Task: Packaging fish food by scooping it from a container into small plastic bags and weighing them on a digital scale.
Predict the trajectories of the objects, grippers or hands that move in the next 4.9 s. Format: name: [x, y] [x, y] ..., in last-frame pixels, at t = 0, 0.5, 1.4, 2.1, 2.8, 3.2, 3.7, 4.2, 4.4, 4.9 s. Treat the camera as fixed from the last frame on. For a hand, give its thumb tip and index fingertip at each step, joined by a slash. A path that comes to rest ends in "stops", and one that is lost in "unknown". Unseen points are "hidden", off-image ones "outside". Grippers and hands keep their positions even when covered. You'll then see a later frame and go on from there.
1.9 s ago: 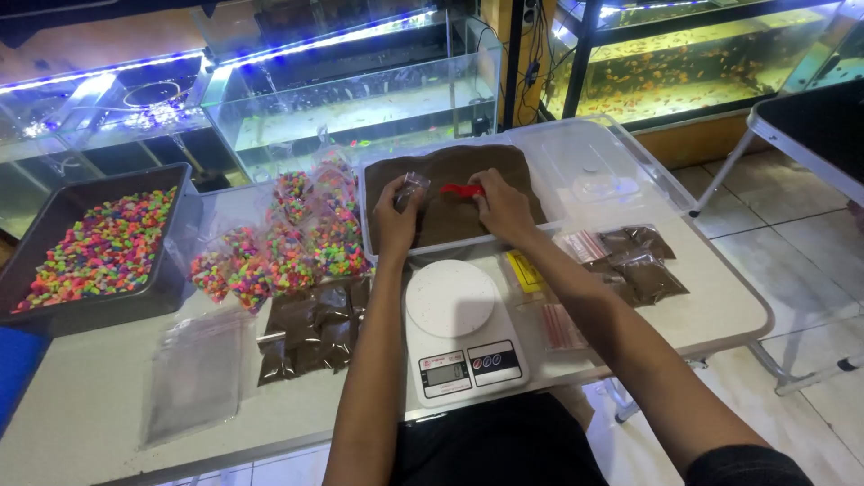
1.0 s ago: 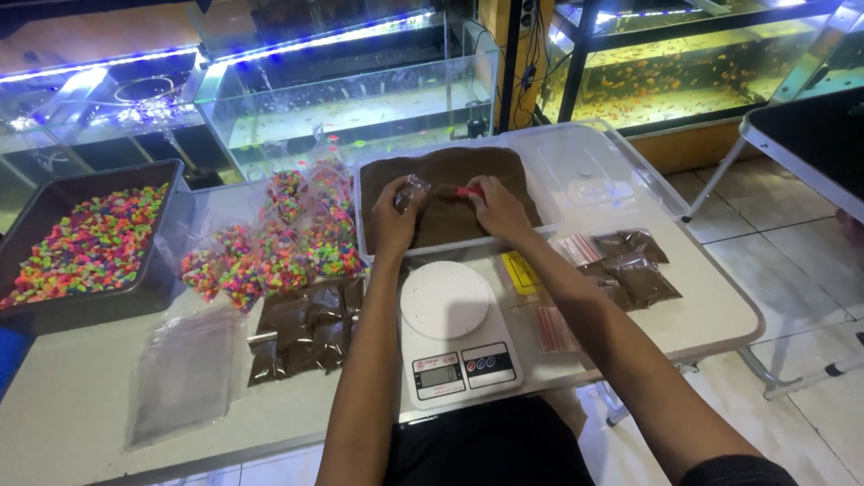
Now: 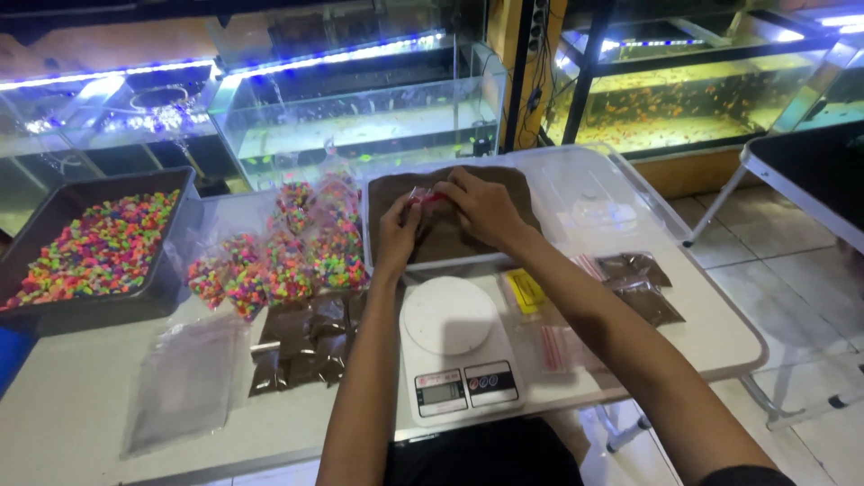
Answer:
red plastic scoop: [433, 197] [427, 186] [418, 182] [420, 179] [432, 168] [499, 176] [469, 195] [484, 187] [475, 177] [424, 185]
left hand: [419, 200]/[423, 188] [409, 199]/[427, 201] [395, 194]/[427, 196] [366, 196]/[422, 191] [430, 214]/[429, 195] [420, 204]/[425, 190] [387, 189]/[419, 182] [423, 200]/[412, 183] [433, 207]/[415, 183] [399, 191]/[420, 191]
right hand: [448, 195]/[440, 188] [429, 187]/[420, 178] [423, 171]/[418, 165] [420, 170]/[417, 161] [450, 150]/[449, 145] [507, 160]/[513, 153] [467, 201]/[462, 199] [492, 174]/[492, 175] [483, 165]/[483, 167] [432, 179]/[428, 170]

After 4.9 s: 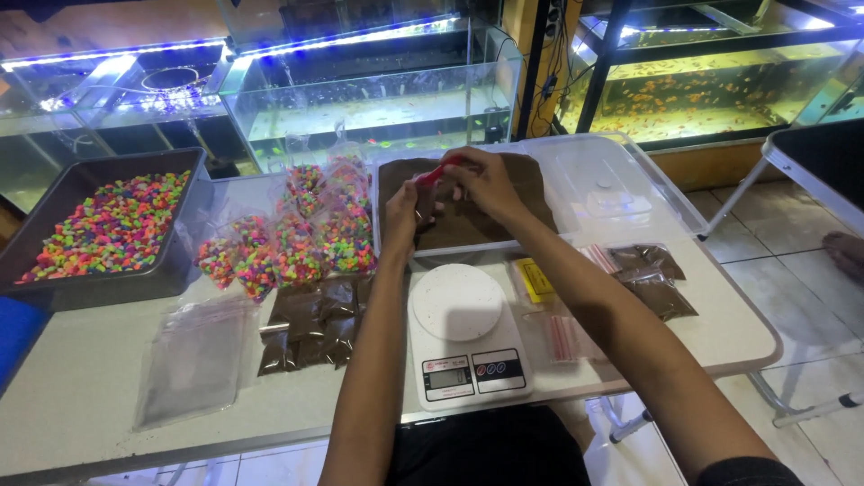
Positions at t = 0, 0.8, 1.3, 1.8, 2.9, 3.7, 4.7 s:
red plastic scoop: [435, 173] [469, 152] [482, 190] [491, 183] [447, 166] [580, 225] [571, 223]
small zip bag of brown fish food: [423, 200] [417, 199] [421, 195] [424, 196] [421, 203] [436, 255] [466, 286]
left hand: [409, 179]/[430, 179] [399, 177]/[423, 174] [420, 183]/[419, 173] [439, 192]/[426, 175] [395, 181]/[426, 177] [441, 244]/[445, 223] [479, 296]/[467, 266]
right hand: [442, 167]/[439, 157] [488, 140]/[485, 134] [480, 198]/[480, 194] [494, 172]/[493, 172] [466, 168]/[464, 161] [567, 228]/[578, 221] [474, 311]/[486, 293]

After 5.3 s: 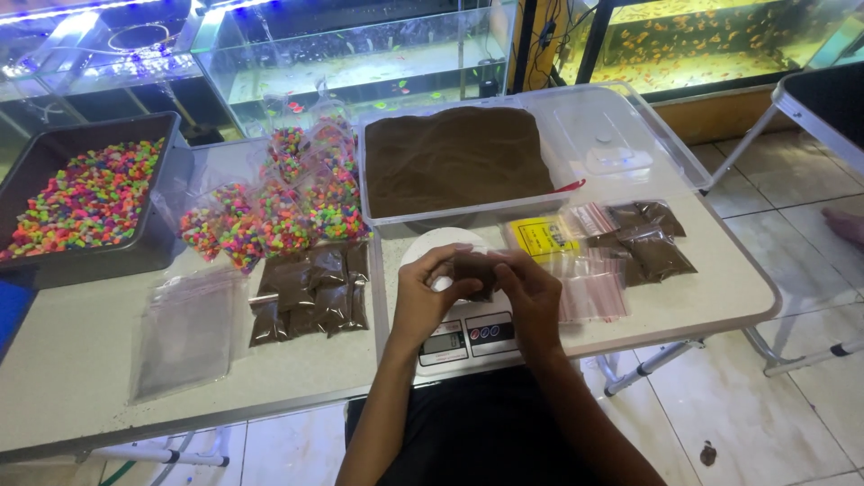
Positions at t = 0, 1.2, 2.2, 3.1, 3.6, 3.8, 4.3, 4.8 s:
small zip bag of brown fish food: [471, 270] [479, 276] [483, 289] [476, 294] [484, 290] [484, 290] [482, 295] [479, 289]
left hand: [480, 284]/[469, 244] [473, 261]/[472, 262] [480, 273]/[480, 271] [472, 270]/[473, 276] [481, 277]/[481, 274] [482, 278]/[480, 277] [482, 280]/[479, 281] [472, 271]/[469, 278]
right hand: [500, 262]/[489, 260] [487, 271]/[483, 265] [490, 274]/[490, 278] [483, 281]/[483, 279] [490, 277]/[489, 275] [490, 280]/[490, 277] [483, 283]/[484, 282] [493, 280]/[493, 278]

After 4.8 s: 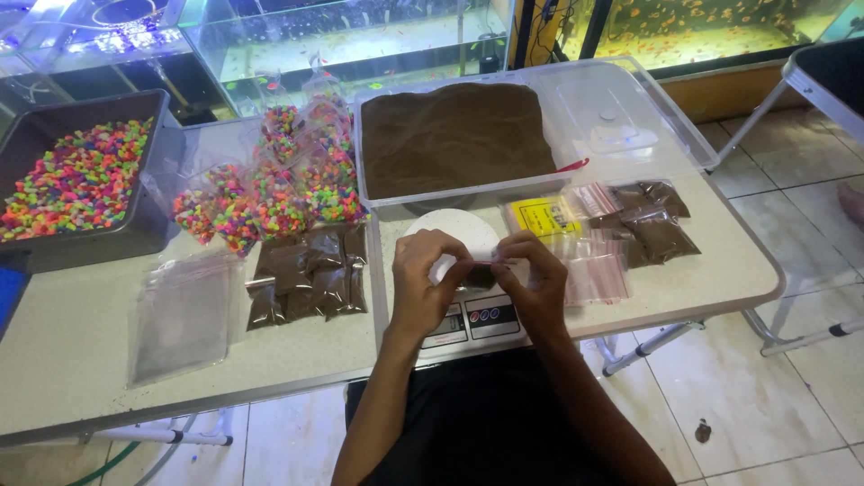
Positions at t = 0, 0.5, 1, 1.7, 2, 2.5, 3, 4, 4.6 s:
small zip bag of brown fish food: [479, 273] [480, 273] [477, 275] [467, 234] [459, 230] [451, 210] [435, 235] [435, 235] [366, 240]
left hand: [472, 254]/[469, 261] [490, 269]/[481, 256] [480, 261]/[473, 262] [479, 259]/[453, 220] [479, 257]/[446, 209] [418, 225]/[387, 201] [382, 237]/[368, 221] [436, 259]/[409, 225] [390, 247]/[386, 238]
right hand: [493, 263]/[494, 262] [491, 263]/[493, 264] [500, 261]/[496, 260] [481, 268]/[516, 216] [460, 267]/[486, 229] [460, 236]/[482, 195] [555, 243]/[568, 213] [633, 241]/[620, 225] [623, 245]/[611, 232]

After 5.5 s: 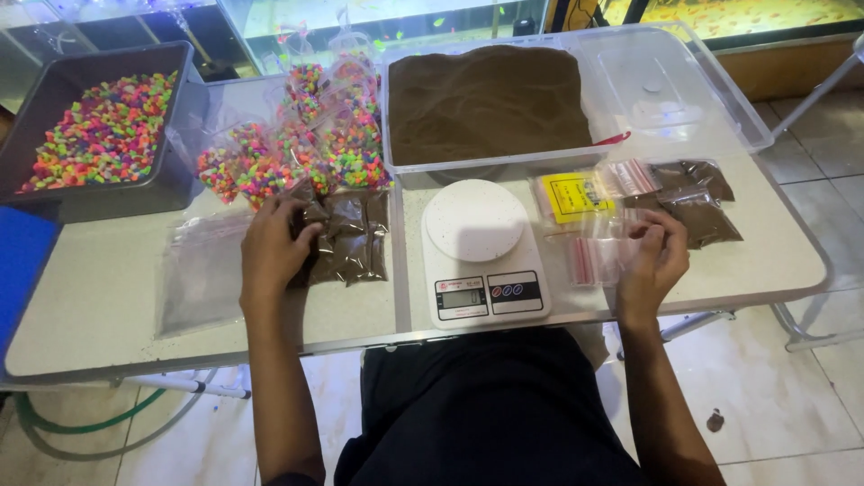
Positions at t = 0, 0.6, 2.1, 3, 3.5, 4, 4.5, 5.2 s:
small empty clear zip bag: hidden hidden hidden [616, 258] [551, 270] [499, 281] [481, 289] [472, 278]
left hand: [317, 227]/[309, 208] [313, 222]/[310, 196] [425, 258]/[430, 240] [428, 258]/[433, 245] [529, 307]/[517, 253] [487, 285]/[481, 253] [479, 272]/[481, 300] [475, 272]/[471, 264]
right hand: [657, 225]/[643, 214] [655, 224]/[640, 217] [609, 213]/[601, 199] [610, 258]/[623, 256] [561, 262]/[579, 258] [526, 296]/[550, 292] [510, 322]/[514, 269] [580, 368]/[601, 311]

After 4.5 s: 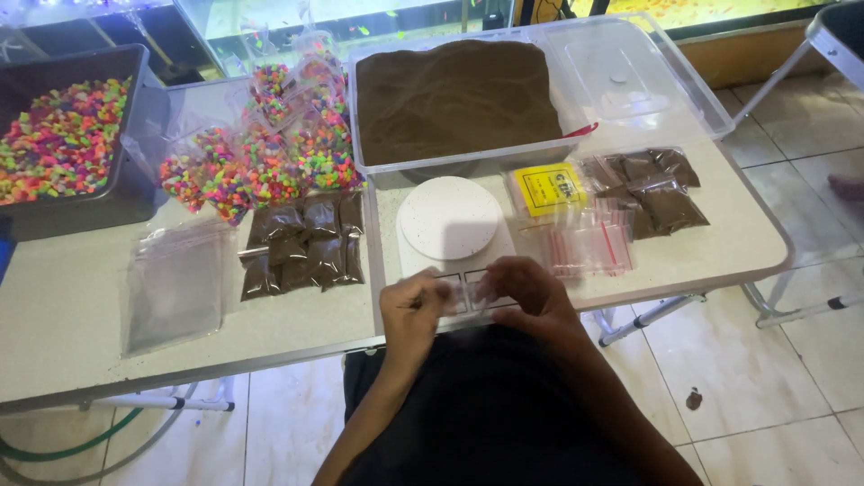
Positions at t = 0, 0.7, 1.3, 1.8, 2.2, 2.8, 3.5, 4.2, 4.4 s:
small empty clear zip bag: [456, 289] [447, 279] [445, 273] [438, 252] [418, 201] [415, 197] [413, 202] [426, 202] [423, 199]
left hand: [453, 272]/[457, 300] [449, 272]/[445, 264] [452, 272]/[442, 262] [441, 257]/[427, 244] [435, 211]/[403, 167] [428, 198]/[404, 183] [426, 204]/[415, 179] [446, 220]/[435, 180] [440, 213]/[432, 181]
right hand: [487, 319]/[489, 266] [554, 362]/[571, 305] [748, 404]/[742, 352] [470, 296]/[468, 222] [439, 206]/[439, 180] [439, 207]/[438, 182] [433, 228]/[422, 212] [440, 245]/[429, 215] [442, 249]/[429, 212]

